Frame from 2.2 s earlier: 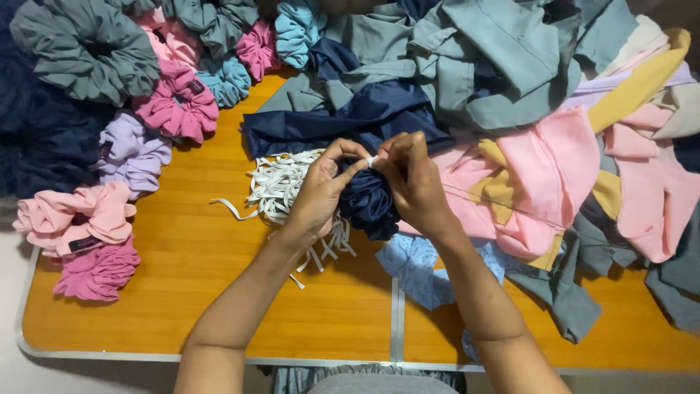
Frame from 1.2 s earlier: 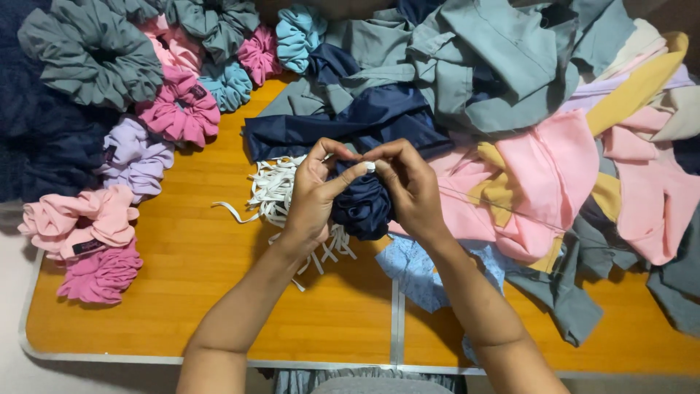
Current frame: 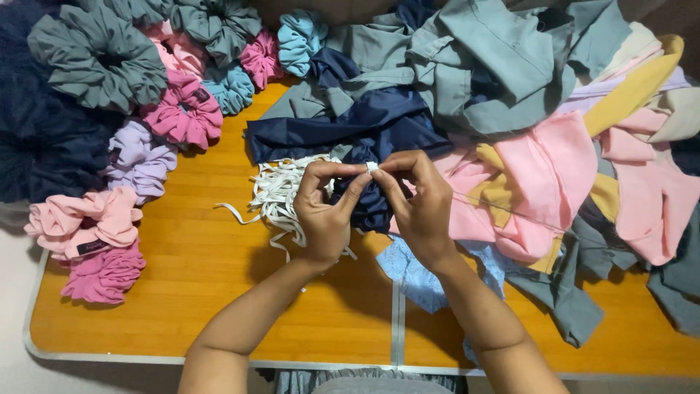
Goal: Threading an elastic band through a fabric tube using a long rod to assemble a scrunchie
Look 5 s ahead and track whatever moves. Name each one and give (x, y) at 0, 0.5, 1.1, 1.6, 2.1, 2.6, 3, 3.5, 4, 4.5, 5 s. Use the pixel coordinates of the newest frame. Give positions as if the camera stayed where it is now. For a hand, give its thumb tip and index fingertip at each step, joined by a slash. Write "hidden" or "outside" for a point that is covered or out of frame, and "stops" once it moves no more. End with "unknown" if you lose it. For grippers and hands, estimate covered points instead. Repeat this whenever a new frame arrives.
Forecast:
navy satin scrunchie: (370, 197) (373, 200) (370, 204) (369, 199) (372, 193) (381, 204) (376, 214) (379, 218) (386, 223) (389, 222) (378, 222)
white elastic band: (372, 166) (374, 172) (375, 177) (367, 185) (379, 203) (391, 216) (382, 188) (385, 189) (386, 188) (386, 190) (380, 189)
left hand: (371, 172)/(355, 170) (375, 179)/(362, 180) (382, 180)/(382, 168) (366, 188)/(372, 187) (370, 209)/(383, 204) (382, 216)/(390, 215) (379, 188)/(377, 187) (384, 191)/(383, 187) (381, 192)/(381, 181) (385, 194)/(372, 177) (379, 195)/(363, 181)
right hand: (377, 168)/(385, 167) (380, 173)/(382, 171) (383, 175)/(385, 174) (377, 182)/(376, 179) (383, 200)/(383, 194) (396, 210)/(398, 208) (404, 189)/(392, 167) (384, 196)/(395, 182) (396, 180)/(398, 176) (392, 184)/(390, 180) (388, 185)/(383, 179)

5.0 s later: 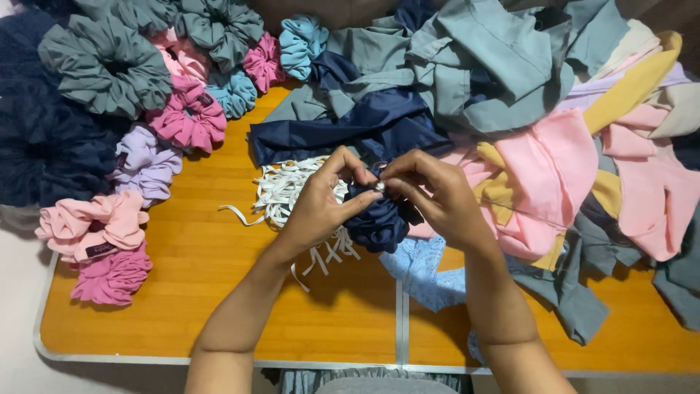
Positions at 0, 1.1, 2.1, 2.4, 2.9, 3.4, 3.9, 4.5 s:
navy satin scrunchie: (378, 219) (353, 221) (377, 233) (380, 229) (379, 225) (372, 250) (370, 246) (387, 266)
white elastic band: (380, 186) (368, 214) (391, 219) (390, 207) (391, 209) (388, 232) (382, 229) (398, 234)
left hand: (379, 192)/(363, 179) (364, 210)/(363, 204) (386, 222)/(382, 216) (385, 216)/(383, 212) (393, 218)/(381, 212) (383, 234)/(376, 232) (361, 229)/(363, 229) (396, 248)/(391, 239)
right hand: (387, 181)/(382, 176) (444, 197)/(442, 186) (390, 233)/(404, 219) (398, 215)/(402, 202) (380, 221)/(390, 204) (396, 231)/(400, 227) (405, 231)/(408, 227) (406, 236)/(420, 236)

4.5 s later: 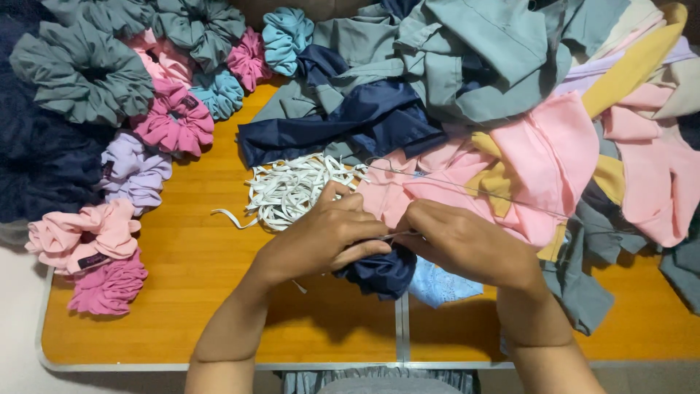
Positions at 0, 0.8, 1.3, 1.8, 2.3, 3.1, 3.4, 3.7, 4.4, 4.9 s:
navy satin scrunchie: (381, 269) (343, 288) (343, 261) (404, 169) (417, 127) (393, 129) (396, 126) (390, 130) (383, 124) (395, 138)
white elastic band: (392, 235) (383, 252) (390, 228) (391, 131) hidden hidden hidden (394, 94) (402, 117) (404, 123)
left hand: (390, 251)/(385, 240) (361, 250)/(348, 254) (363, 228)/(354, 234) (396, 140)/(394, 146) (390, 146)/(378, 112) (360, 111)/(368, 105) (364, 117)/(371, 110) (364, 116)/(376, 109) (343, 123)/(344, 96) (385, 139)/(379, 128)
right hand: (400, 237)/(414, 237) (409, 249)/(415, 253) (423, 226)/(427, 231) (382, 224)/(414, 146) (454, 97)/(449, 90) (443, 89)/(433, 79) (421, 63)/(410, 57) (408, 136)/(417, 80) (434, 115)/(440, 112) (440, 115)/(448, 116)

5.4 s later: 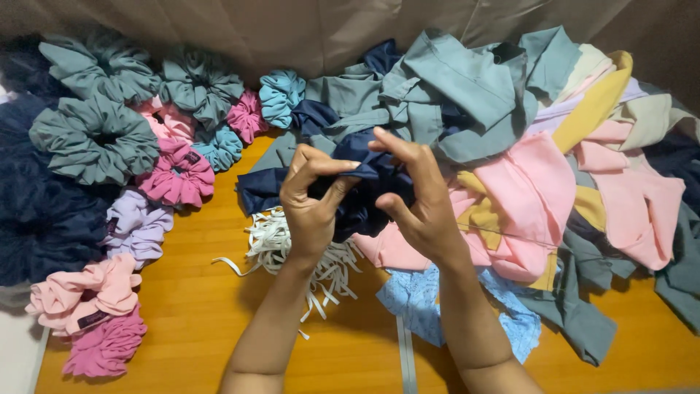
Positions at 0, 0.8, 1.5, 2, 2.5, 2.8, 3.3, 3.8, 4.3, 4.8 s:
navy satin scrunchie: (366, 188) (375, 183) (385, 194) (373, 205) (380, 180) (376, 184) (392, 178) (379, 178) (398, 175) (391, 173)
left hand: (358, 171)/(354, 164) (360, 188)/(362, 183) (378, 191)/(386, 181) (387, 187)/(370, 176) (365, 172)/(352, 164) (375, 176)/(372, 164) (364, 179)/(365, 145) (339, 154)/(323, 131) (369, 189)/(374, 160) (365, 168)/(353, 169)
right hand: (379, 201)/(381, 129) (427, 159)/(405, 147) (432, 160)/(416, 156) (386, 178)/(385, 175) (434, 142)/(434, 135) (385, 184)/(398, 127) (447, 144)/(440, 135) (429, 146)/(417, 141) (446, 144)/(438, 142) (446, 141)/(436, 137)

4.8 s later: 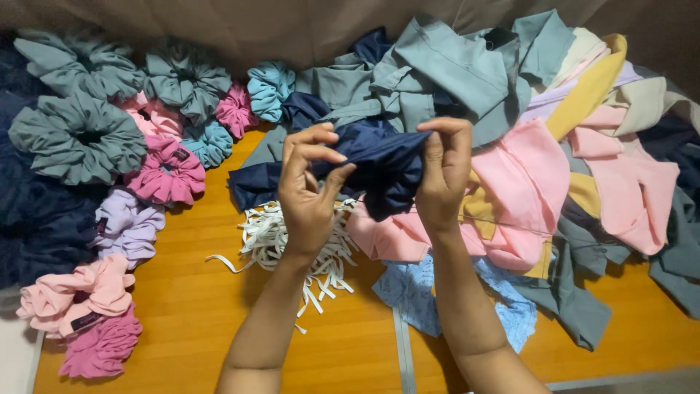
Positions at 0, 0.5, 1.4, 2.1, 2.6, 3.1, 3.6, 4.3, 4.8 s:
navy satin scrunchie: (381, 166) (375, 195) (374, 204) (392, 181) (370, 183) (379, 199) (386, 178) (379, 180) (369, 187)
left hand: (353, 162)/(341, 163) (360, 166)/(352, 156) (340, 155)/(354, 154) (369, 186)/(357, 145) (361, 174)/(353, 147) (357, 167)/(338, 153) (373, 182)/(368, 146) (333, 161)/(336, 145) (328, 162)/(325, 184)
right hand: (436, 132)/(426, 128) (372, 160)/(375, 157) (392, 169)/(378, 118) (460, 129)/(466, 126) (368, 201)/(377, 137) (416, 139)/(408, 144) (450, 128)/(437, 145) (473, 123)/(454, 130) (433, 130)/(430, 145)

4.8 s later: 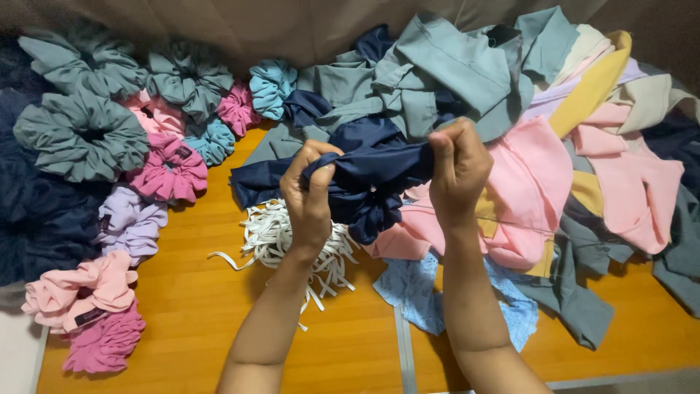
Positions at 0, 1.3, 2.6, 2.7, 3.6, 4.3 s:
navy satin scrunchie: (372, 186) (355, 177) (384, 177) (374, 174) (394, 177) (381, 193)
left hand: (332, 161)/(328, 184) (311, 142)/(304, 151) (382, 172)/(363, 153) (375, 162)/(362, 151) (374, 170)/(364, 159) (350, 159)/(343, 151)
right hand: (437, 129)/(434, 144) (386, 166)/(401, 141) (439, 124)/(436, 125) (420, 133)/(418, 121) (452, 120)/(455, 112) (434, 123)/(419, 109)

